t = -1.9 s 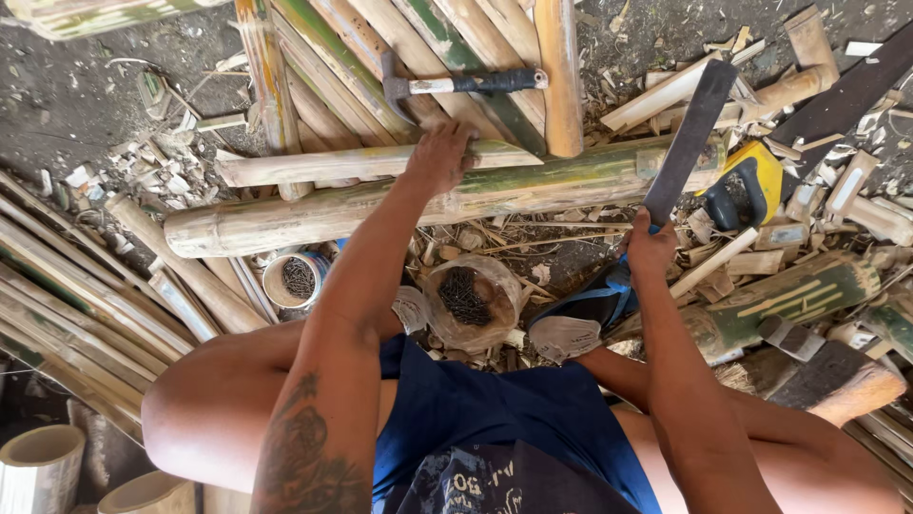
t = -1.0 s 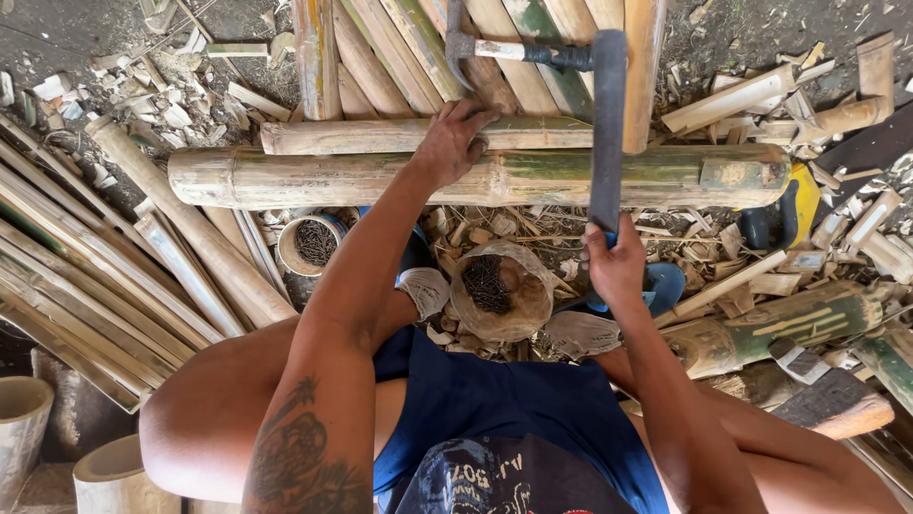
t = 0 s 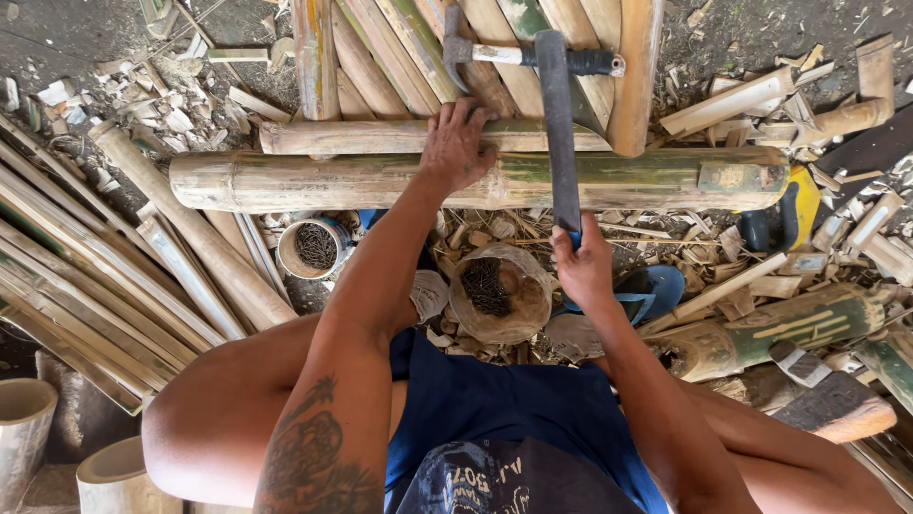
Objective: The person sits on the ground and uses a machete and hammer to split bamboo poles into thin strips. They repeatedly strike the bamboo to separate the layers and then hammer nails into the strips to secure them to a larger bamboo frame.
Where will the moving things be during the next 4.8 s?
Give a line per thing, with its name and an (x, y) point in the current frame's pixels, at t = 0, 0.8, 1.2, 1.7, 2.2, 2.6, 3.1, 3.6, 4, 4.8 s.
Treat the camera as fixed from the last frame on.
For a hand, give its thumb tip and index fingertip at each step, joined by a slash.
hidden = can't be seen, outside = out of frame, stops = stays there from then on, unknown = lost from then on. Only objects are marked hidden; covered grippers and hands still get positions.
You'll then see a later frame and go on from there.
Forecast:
machete with blue handle: (561, 150) (544, 137) (567, 139) (707, 113) (650, 138) (718, 130) (717, 125) (722, 93) (725, 98) (751, 103)
split bamboo slat: (431, 137) (491, 209) (502, 201) (631, 177) (585, 220) (600, 226) (631, 196) (643, 188) (655, 179) (639, 189)
left hand: (492, 151)/(491, 114) (544, 186)/(527, 156) (486, 228)/(496, 180) (569, 225)/(576, 193) (577, 230)/(578, 212) (643, 204)/(619, 188) (658, 164)/(654, 176) (661, 155)/(670, 174) (680, 143)/(686, 167) (682, 135)/(683, 164)
right hand: (555, 230)/(561, 224) (558, 216)/(567, 194) (573, 212)/(588, 205) (674, 201)/(692, 201) (652, 220)/(672, 196) (703, 207)/(716, 195) (695, 208)/(718, 186) (702, 186)/(711, 179) (717, 166)/(731, 158) (719, 190)/(730, 183)

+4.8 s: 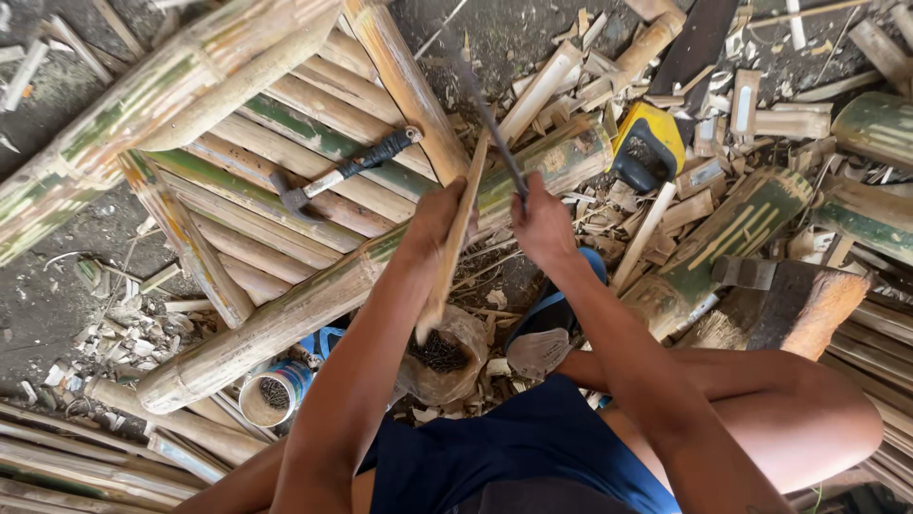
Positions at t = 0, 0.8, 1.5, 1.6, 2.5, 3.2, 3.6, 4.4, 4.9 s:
machete with blue handle: (494, 128) (569, 161) (528, 141) (483, 137) (506, 122) (487, 116) (533, 127) (482, 208) (414, 239)
split bamboo slat: (458, 233) (429, 92) (473, 180) (471, 186) (459, 180) (461, 179) (376, 162) (301, 286) (288, 300)
left hand: (458, 179)/(479, 195) (455, 115)/(441, 106) (455, 190)/(451, 182) (458, 195)/(445, 181) (452, 189)/(435, 177) (450, 194)/(435, 182) (316, 134)/(311, 110) (368, 253)/(366, 228) (287, 312)/(281, 285)
right hand: (519, 198)/(524, 189) (559, 247)/(574, 243) (550, 220)/(557, 202) (540, 224)/(541, 211) (534, 205)/(531, 194) (521, 199)/(520, 180) (531, 220)/(543, 207) (488, 265)/(492, 261) (442, 295)/(448, 290)

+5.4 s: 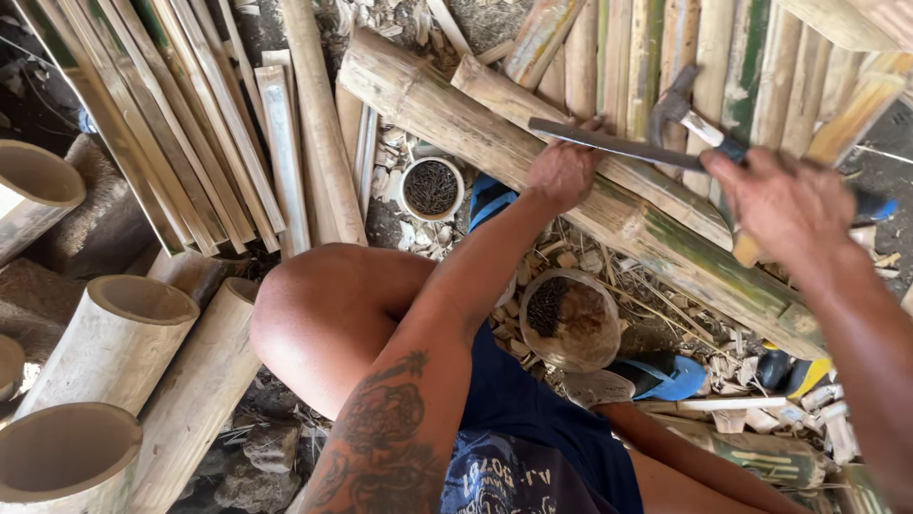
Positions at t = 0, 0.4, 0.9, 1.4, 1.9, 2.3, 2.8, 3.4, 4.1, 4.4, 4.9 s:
machete with blue handle: (678, 160) (660, 130) (621, 226) (567, 218) (561, 213) (559, 230) (897, 257) outside (861, 301) (872, 305) outside
split bamboo slat: (592, 151) (589, 144) (617, 161) (640, 162) (637, 162) (645, 157) (710, 62) (767, 282) (743, 289) (750, 295) (797, 351)
left hand: (582, 158)/(620, 129) (586, 158)/(615, 130) (536, 97)/(565, 56) (560, 121)/(542, 78) (561, 116)/(524, 70) (566, 112)/(528, 68) outside (828, 318)/(861, 296) (794, 317)/(830, 290) (724, 299)/(754, 279) (776, 366)/(782, 339)
right hand: (750, 175)/(715, 163) (701, 147)/(700, 130) (599, 271)/(652, 220) (545, 272)/(584, 218) (541, 265)/(585, 217) (538, 290)/(581, 236) (811, 323)/(868, 284) (859, 414)/(882, 421) (807, 364)/(835, 361) (809, 361)/(831, 366) (885, 372)/(911, 376)

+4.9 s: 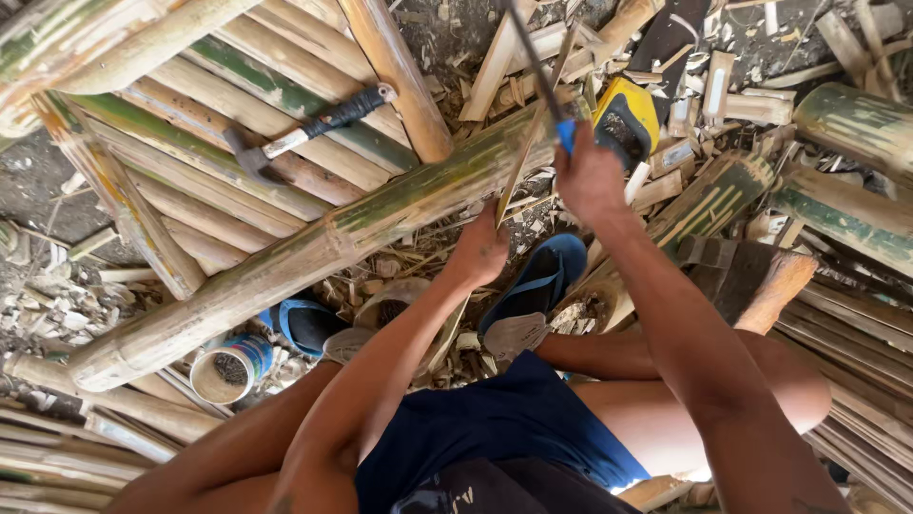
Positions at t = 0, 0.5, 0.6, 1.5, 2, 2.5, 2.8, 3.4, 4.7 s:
machete with blue handle: (542, 79) (584, 61) (558, 78) (552, 106) (596, 120) (594, 120) (549, 110) (546, 104) (622, 104)
split bamboo slat: (505, 203) (521, 184) (517, 186) (486, 242) (517, 278) (527, 277) (518, 278) (497, 274) (488, 276)
left hand: (501, 233)/(494, 204) (518, 213)/(506, 170) (515, 232)/(503, 205) (504, 235)/(484, 197) (526, 192)/(536, 218) (528, 195)/(535, 218) (529, 191)/(541, 221) (520, 202)/(528, 217) (520, 230)/(501, 222)
right hand: (564, 145)/(581, 124) (582, 140)/(602, 127) (565, 152)/(587, 127) (558, 183)/(573, 176) (573, 203)/(595, 189) (572, 204)/(592, 193) (549, 190)/(566, 179) (559, 192)/(574, 176) (593, 190)/(611, 176)

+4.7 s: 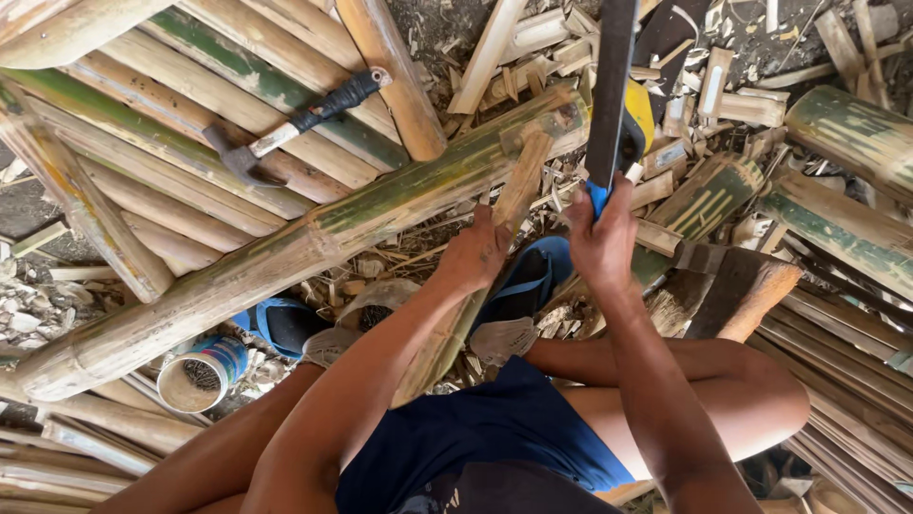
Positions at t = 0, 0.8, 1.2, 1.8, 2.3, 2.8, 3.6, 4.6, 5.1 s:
machete with blue handle: (608, 100) (578, 102) (545, 100) (538, 96) (590, 104) (545, 139) (564, 112) (552, 128) (552, 128)
split bamboo slat: (471, 274) (480, 277) (457, 255) (458, 269) (452, 272) (446, 235) (337, 139) (300, 190) (279, 206)
left hand: (503, 227)/(483, 219) (503, 206)/(501, 220) (491, 219)/(471, 206) (488, 213)/(474, 213) (478, 201)/(484, 201) (480, 196)/(459, 189) (319, 145)/(303, 136) (263, 218)/(252, 189) (254, 227)/(240, 197)
right hand: (578, 187)/(596, 174) (566, 195)/(584, 181) (549, 197)/(564, 190) (545, 181)/(564, 171) (565, 191)/(583, 177) (548, 207)/(553, 202) (549, 164)/(559, 170) (350, 172)/(343, 148) (383, 123)/(378, 108)

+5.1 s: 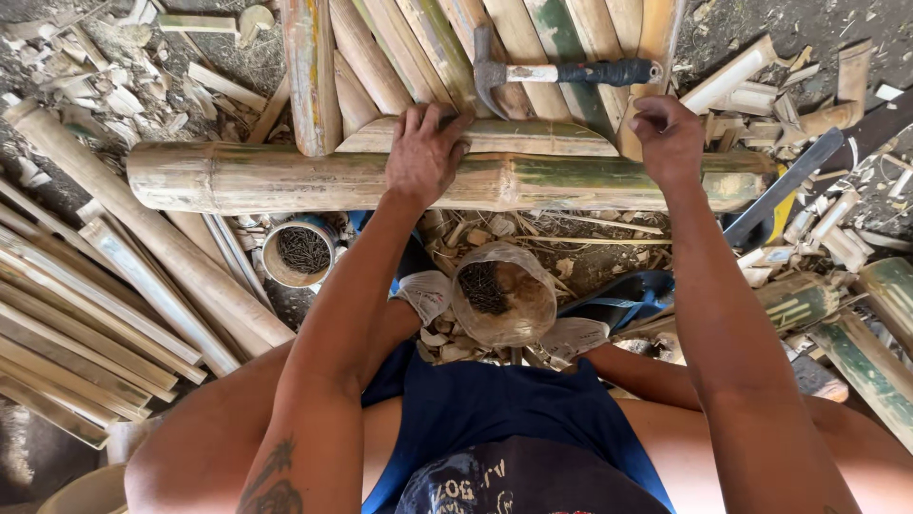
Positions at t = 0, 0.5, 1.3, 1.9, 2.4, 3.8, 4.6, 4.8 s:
claw hammer with black grip: (559, 73) (559, 73) (594, 138) (677, 200) (678, 193) (650, 165) (675, 135) (634, 168)
small metal nail: hidden hidden hidden (537, 285) (580, 128) (580, 129) hidden hidden
left hand: (467, 149)/(474, 114) (469, 151)/(469, 116) (506, 300)/(505, 296) (531, 292)/(535, 286) (579, 133)/(575, 128) (575, 138)/(576, 133) (551, 129)/(574, 95) (551, 126)/(576, 91)
right hand: (631, 123)/(636, 107) (603, 150)/(610, 142) (586, 146)/(583, 156) (671, 198)/(658, 208) (670, 196)/(661, 194) (643, 188)/(646, 124) (654, 173)/(672, 118) (634, 191)/(636, 135)

